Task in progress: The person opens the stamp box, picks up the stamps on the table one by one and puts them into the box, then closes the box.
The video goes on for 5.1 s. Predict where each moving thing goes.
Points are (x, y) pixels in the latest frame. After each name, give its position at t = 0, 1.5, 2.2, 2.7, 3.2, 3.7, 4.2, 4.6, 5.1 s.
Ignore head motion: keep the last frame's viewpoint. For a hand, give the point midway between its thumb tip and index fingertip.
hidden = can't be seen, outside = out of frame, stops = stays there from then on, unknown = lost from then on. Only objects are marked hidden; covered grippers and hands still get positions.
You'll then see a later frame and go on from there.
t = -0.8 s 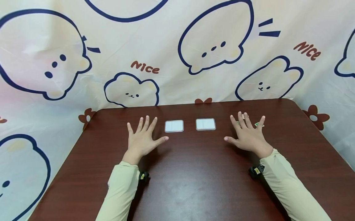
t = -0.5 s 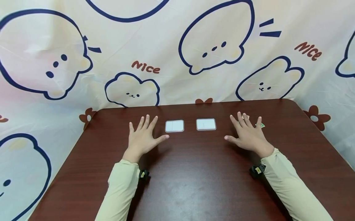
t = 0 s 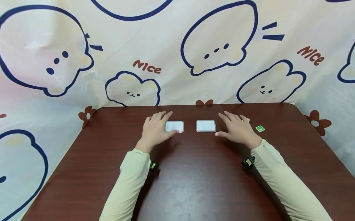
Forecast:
clear plastic box lid: (206, 126) (206, 126) (206, 126) (206, 126) (206, 125) (210, 138) (210, 148) (210, 150) (210, 151)
left hand: (171, 122) (198, 126) stops
right hand: (215, 124) (207, 126) (207, 127) (207, 127) (210, 126) (212, 139) (212, 148) stops

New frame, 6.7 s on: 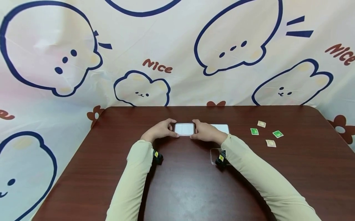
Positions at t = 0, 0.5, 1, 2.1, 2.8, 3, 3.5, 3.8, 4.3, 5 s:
clear plastic box lid: (184, 129) (184, 129) (184, 129) (186, 131) (181, 154) (182, 156) stops
left hand: (174, 129) (175, 130) (174, 130) (174, 131) (174, 130) (174, 130) (174, 130) (173, 130) (175, 125) (200, 122)
right hand: (188, 128) (188, 128) (188, 129) (191, 133) (186, 155) (187, 156) (187, 158) (187, 156) (200, 145) (244, 138)

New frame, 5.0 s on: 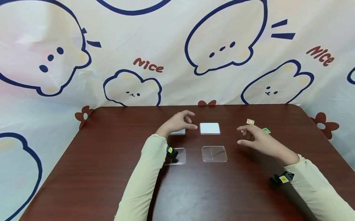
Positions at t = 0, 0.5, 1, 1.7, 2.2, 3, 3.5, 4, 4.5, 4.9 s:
pale orange stamp: (258, 140) (258, 140) (259, 140) (259, 141) (256, 140) (219, 126) (208, 126) stops
left hand: (192, 121) (199, 124) (199, 127) stops
right hand: (234, 135) (254, 137) (255, 140) (255, 140) (250, 140) (214, 127) (203, 128) (201, 128) (212, 122) (230, 120)

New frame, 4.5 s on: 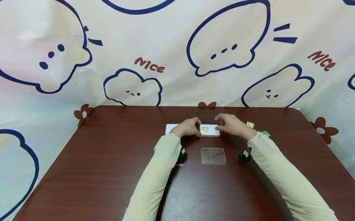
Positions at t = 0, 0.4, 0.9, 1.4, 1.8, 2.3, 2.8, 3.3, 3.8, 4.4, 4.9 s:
pale orange stamp: (250, 125) (250, 125) (250, 125) (250, 125) (250, 125) (250, 126) (243, 123) (227, 125) (218, 129) (214, 129) (214, 129)
right hand: (212, 124) (230, 122) (241, 123) (247, 124) (245, 125) (245, 126) (238, 123) (223, 125) (213, 128) (210, 129) (214, 124)

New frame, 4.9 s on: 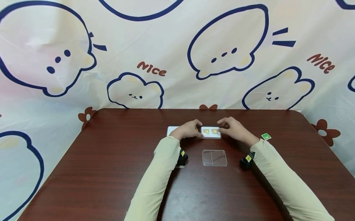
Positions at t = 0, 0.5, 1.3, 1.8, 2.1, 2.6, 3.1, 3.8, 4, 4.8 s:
green stamp: (244, 134) (244, 134) (244, 133) (244, 133) (244, 134) (244, 133) (220, 127) (179, 125) (174, 127) (172, 130)
left hand: (200, 130) (191, 124) (168, 128) (167, 130) stops
right hand: (215, 126) (231, 125) (242, 132) (241, 133) (241, 134) (240, 134) (218, 127) (176, 126) (172, 128) (169, 131)

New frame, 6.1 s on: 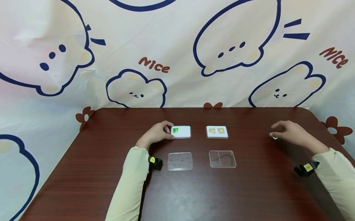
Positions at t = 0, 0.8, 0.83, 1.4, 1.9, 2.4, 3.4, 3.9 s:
green stamp: (276, 137) (272, 134) (272, 134) (268, 132) (249, 125) (223, 122) (185, 130) (184, 131)
right hand: (266, 131) (271, 135) (271, 135) (264, 133) (245, 125) (219, 123) (182, 130) (181, 131)

